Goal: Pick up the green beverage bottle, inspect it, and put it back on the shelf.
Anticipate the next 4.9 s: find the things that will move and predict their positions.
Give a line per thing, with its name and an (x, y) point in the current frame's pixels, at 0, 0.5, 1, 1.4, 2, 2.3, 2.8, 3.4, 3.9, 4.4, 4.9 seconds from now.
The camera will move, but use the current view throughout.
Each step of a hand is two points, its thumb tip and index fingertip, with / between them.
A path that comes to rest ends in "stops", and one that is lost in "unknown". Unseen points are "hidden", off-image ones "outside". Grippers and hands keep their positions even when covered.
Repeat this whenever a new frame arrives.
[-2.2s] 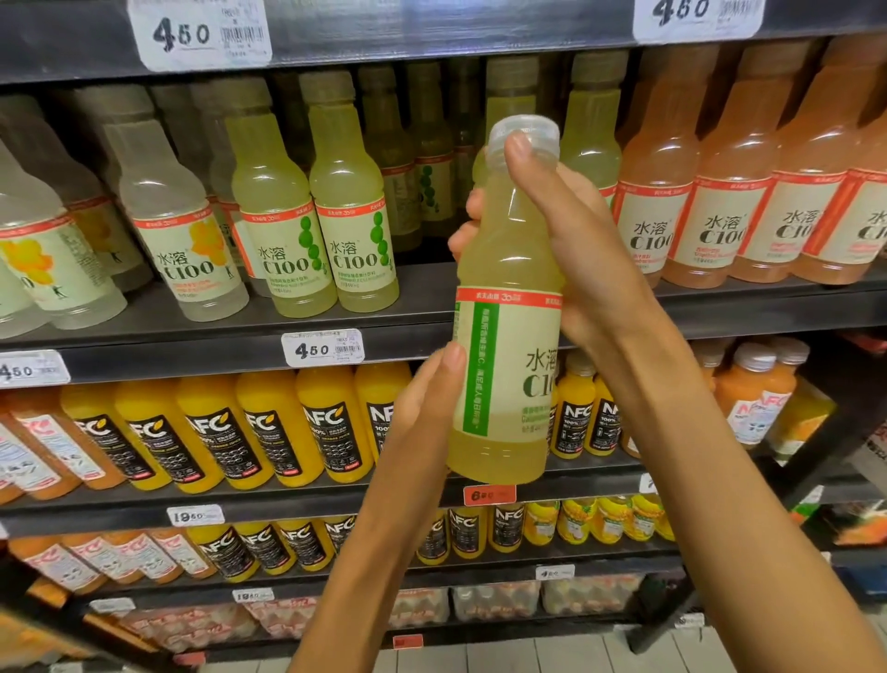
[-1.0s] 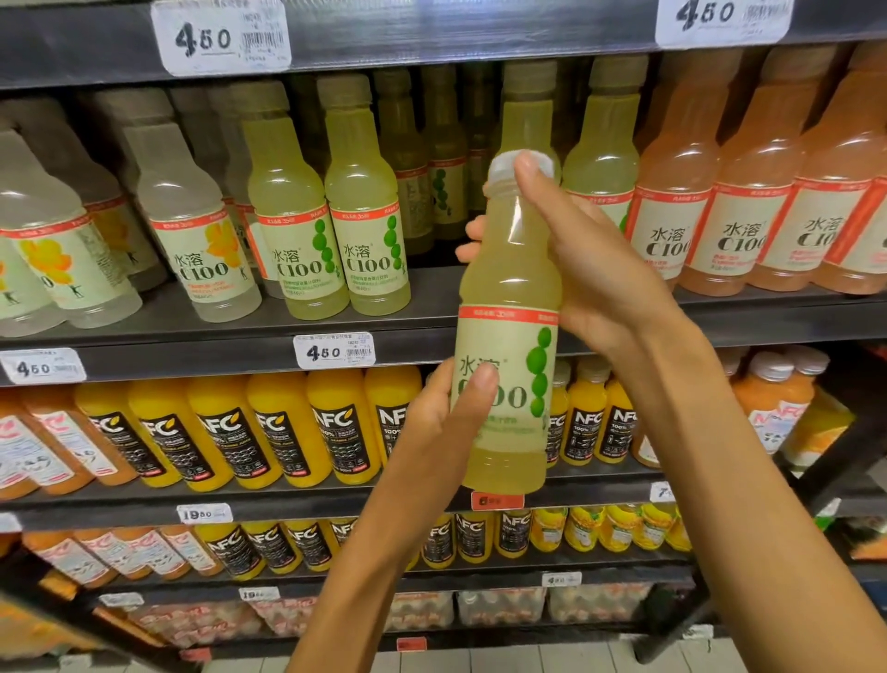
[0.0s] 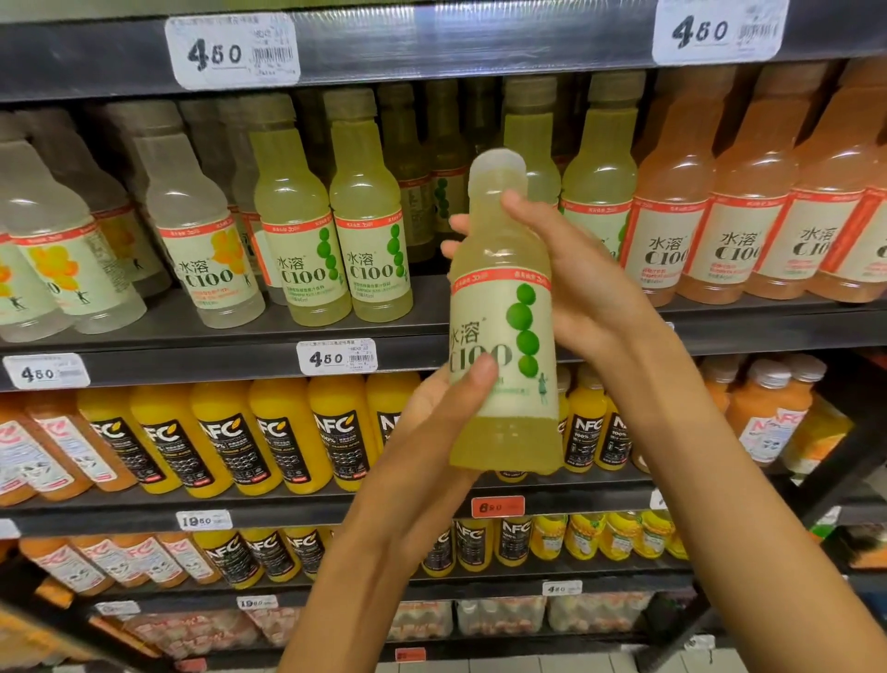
green C100 beverage bottle: (503, 312) (496, 332) (496, 326) (458, 248) (443, 222) (441, 218) (439, 216) (447, 211) stops
green C100 beverage bottle: (535, 173) (535, 173) (535, 173) (535, 173) (535, 173) (535, 173) (535, 173) (505, 190) (524, 209) (530, 268) (528, 322)
left hand: (516, 377)/(529, 351) (537, 412)/(506, 337) (525, 398)/(500, 323) (497, 299)/(443, 253) (476, 298)/(411, 250) (465, 304)/(408, 256) (464, 299)/(407, 257) (464, 286)/(414, 244) (524, 299)/(470, 250) (554, 364)/(546, 331) (532, 358)/(550, 356)
right hand: (496, 200)/(465, 207) (473, 238)/(470, 144) (478, 294)/(468, 175) (451, 149)/(448, 139) (435, 142)/(447, 169) (440, 176)/(477, 145) (444, 174)/(464, 149) (513, 154)/(547, 147) (512, 155)/(542, 124) (552, 138)/(517, 138) (536, 153)/(501, 189)

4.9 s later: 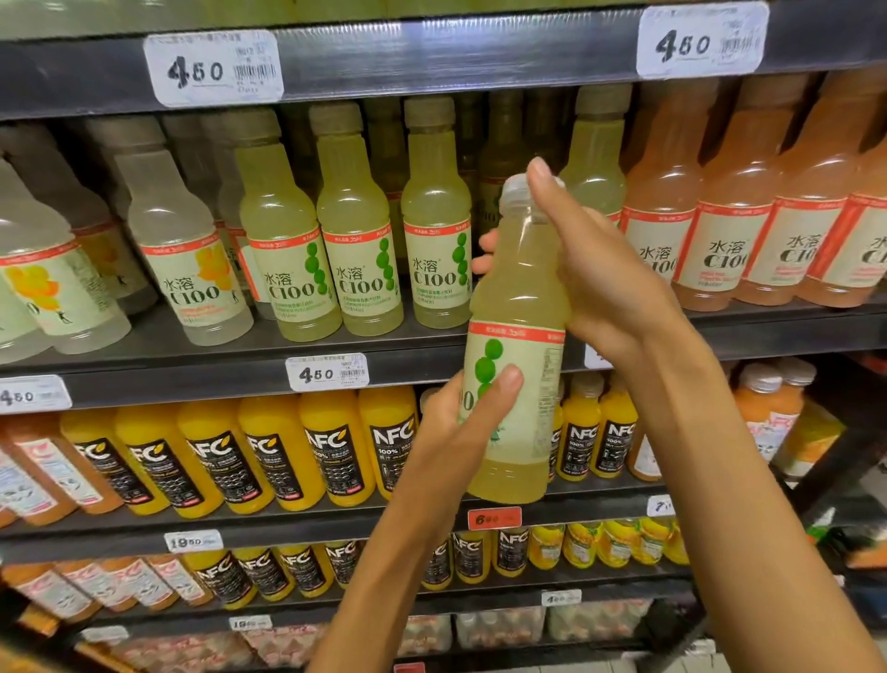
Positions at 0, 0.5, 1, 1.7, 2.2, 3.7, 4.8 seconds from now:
green C100 beverage bottle: (518, 344) (530, 361) (550, 380) (565, 338) (548, 337) (546, 331) (533, 352)
left hand: (525, 374)/(543, 370) (523, 374)/(557, 371) (525, 338)/(608, 342) (588, 434)/(563, 371) (565, 411)/(512, 331) (489, 354)/(563, 368) (531, 408)/(535, 375)
right hand: (523, 167)/(490, 203) (526, 172)/(504, 206) (515, 242)/(493, 280) (572, 147)/(543, 170) (561, 246)/(521, 196) (552, 168)/(492, 199) (493, 196)/(461, 188)

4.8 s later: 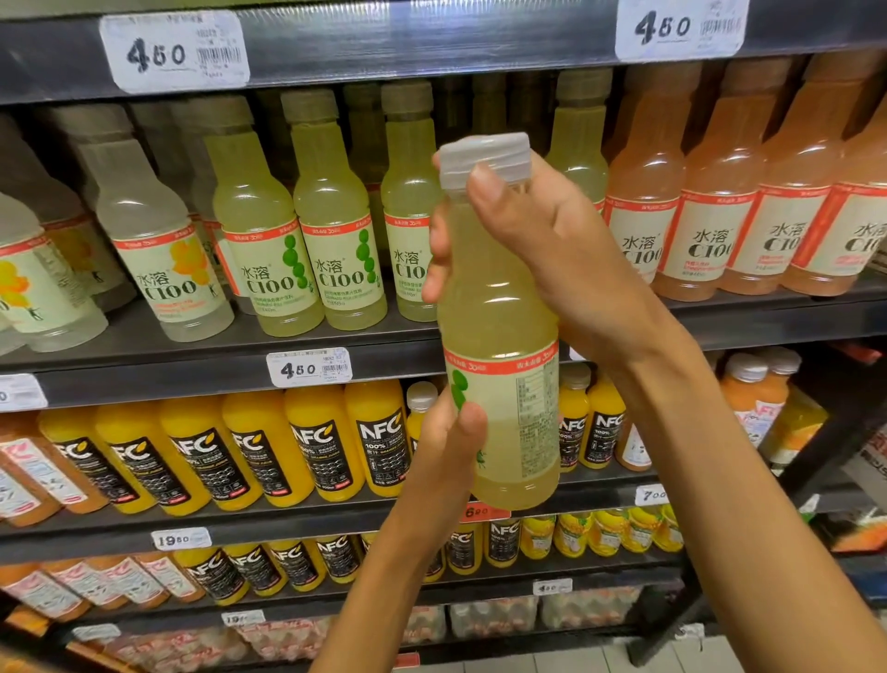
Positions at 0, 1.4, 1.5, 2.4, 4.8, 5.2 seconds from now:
green C100 beverage bottle: (499, 344) (508, 345) (511, 349) (523, 335) (553, 296) (528, 294)
left hand: (505, 402)/(517, 368) (478, 354)/(544, 358) (475, 354)/(547, 361) (448, 383)/(597, 393) (538, 421)/(484, 310) (486, 381)/(496, 332)
right hand: (463, 183)/(432, 176) (508, 186)/(462, 222) (502, 189)/(459, 227) (496, 207)/(477, 228) (632, 141)/(520, 162) (565, 127)/(494, 177)

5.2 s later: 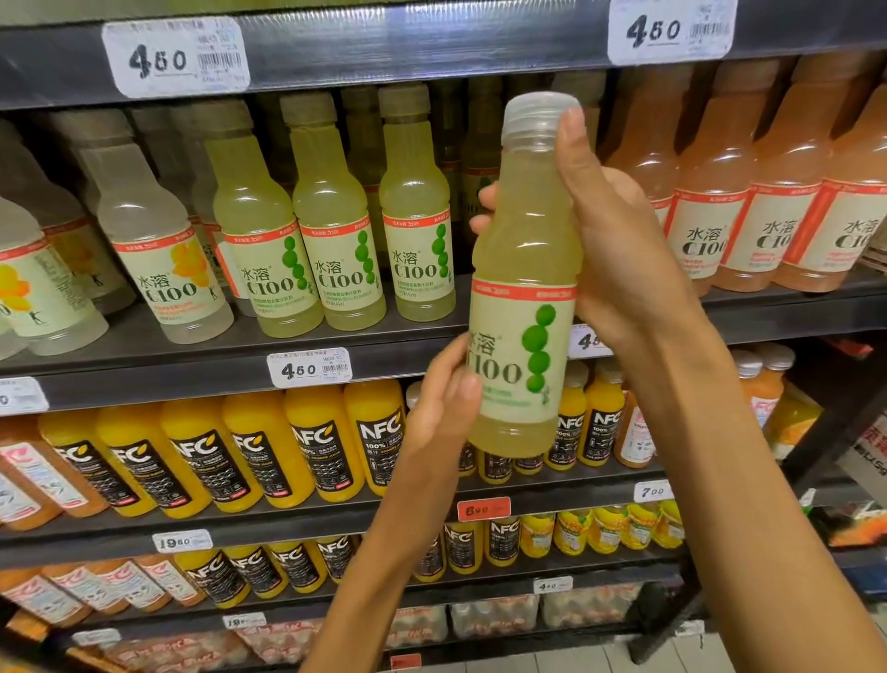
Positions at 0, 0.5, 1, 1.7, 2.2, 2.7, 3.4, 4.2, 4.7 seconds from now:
green C100 beverage bottle: (525, 291) (507, 286) (523, 297) (510, 309) (515, 255) (500, 222) (484, 222) (493, 207) (493, 207)
green C100 beverage bottle: (586, 104) (586, 104) (586, 104) (586, 104) (586, 104) (586, 104) (586, 104) (586, 104) (688, 146)
left hand: (486, 378)/(494, 330) (450, 330)/(527, 334) (483, 357)/(540, 348) (480, 332)/(558, 345) (525, 327)/(492, 285) (512, 292)/(465, 252) (499, 309)/(442, 265) (486, 301)/(462, 263) (550, 282)/(521, 242)
right hand: (559, 128)/(491, 177) (530, 147)/(471, 170) (531, 135)/(476, 162) (509, 153)/(483, 166) (511, 132)/(513, 124) (493, 108)/(521, 135) (488, 178)/(527, 127) (510, 193)/(524, 158) (553, 153)/(587, 126)

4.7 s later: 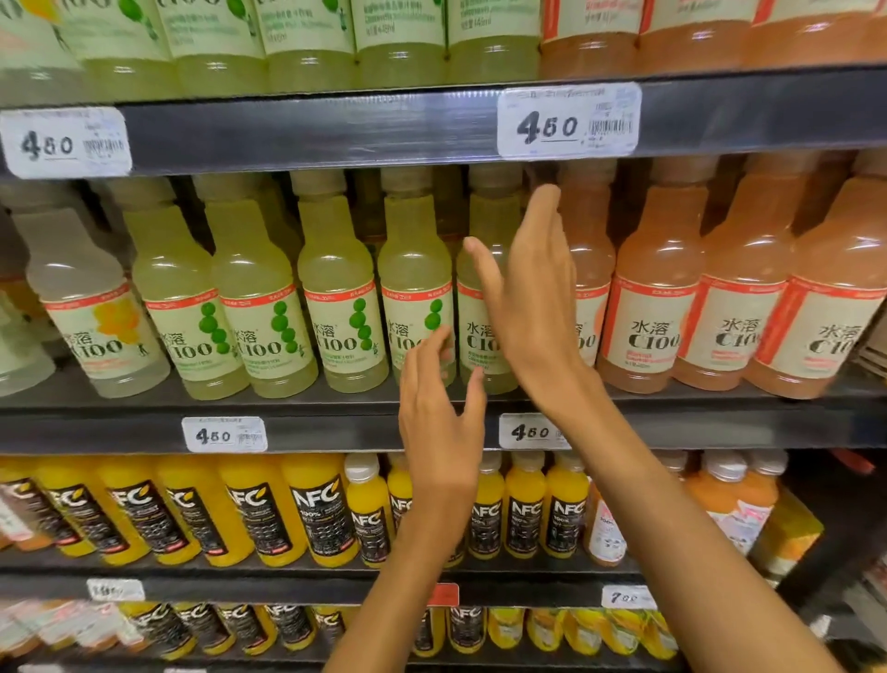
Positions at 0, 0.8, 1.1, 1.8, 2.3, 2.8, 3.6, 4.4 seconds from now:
green C100 beverage bottle: (491, 284) (497, 371) (509, 425) (491, 421) (498, 429) (484, 438) (494, 412) (509, 456)
left hand: (475, 368)/(447, 322) (502, 439)/(508, 396) (494, 482)/(533, 448) (464, 464)/(507, 440) (444, 441)/(524, 457) (412, 368)/(500, 536) (482, 488)/(513, 446) (544, 583)/(512, 435)
right hand: (470, 237)/(510, 210) (503, 245)/(507, 215) (512, 231)/(475, 254) (488, 236)/(482, 255) (490, 246)/(476, 275) (481, 302)/(460, 327) (511, 236)/(461, 262) (445, 335)/(417, 294)

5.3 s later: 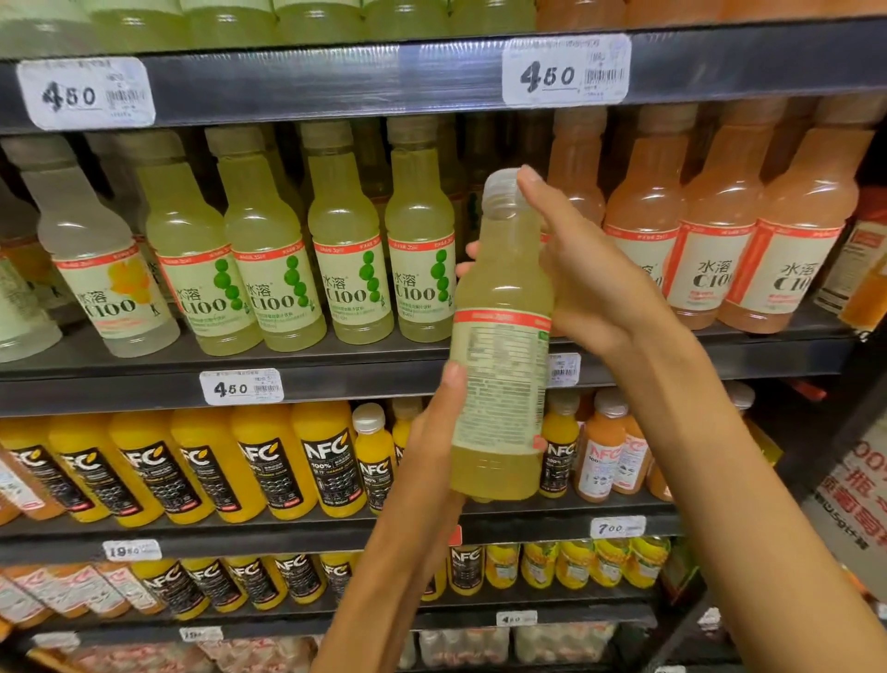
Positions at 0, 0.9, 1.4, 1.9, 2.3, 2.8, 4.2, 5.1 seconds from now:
green C100 beverage bottle: (502, 337) (518, 354) (518, 353) (511, 321) (508, 344) (516, 338) (527, 344) (527, 326)
left hand: (464, 370)/(527, 363) (515, 374)/(588, 375) (520, 385)/(579, 374) (555, 431)/(511, 357) (529, 441)/(506, 366) (503, 374)/(518, 353) (477, 365)/(564, 377) (496, 367)/(520, 357)
right hand: (507, 177)/(473, 212) (489, 212)/(479, 225) (494, 213)/(477, 234) (506, 209)/(490, 188) (481, 328)/(484, 220) (500, 189)/(486, 221) (530, 172)/(482, 203) (516, 162)/(510, 199)

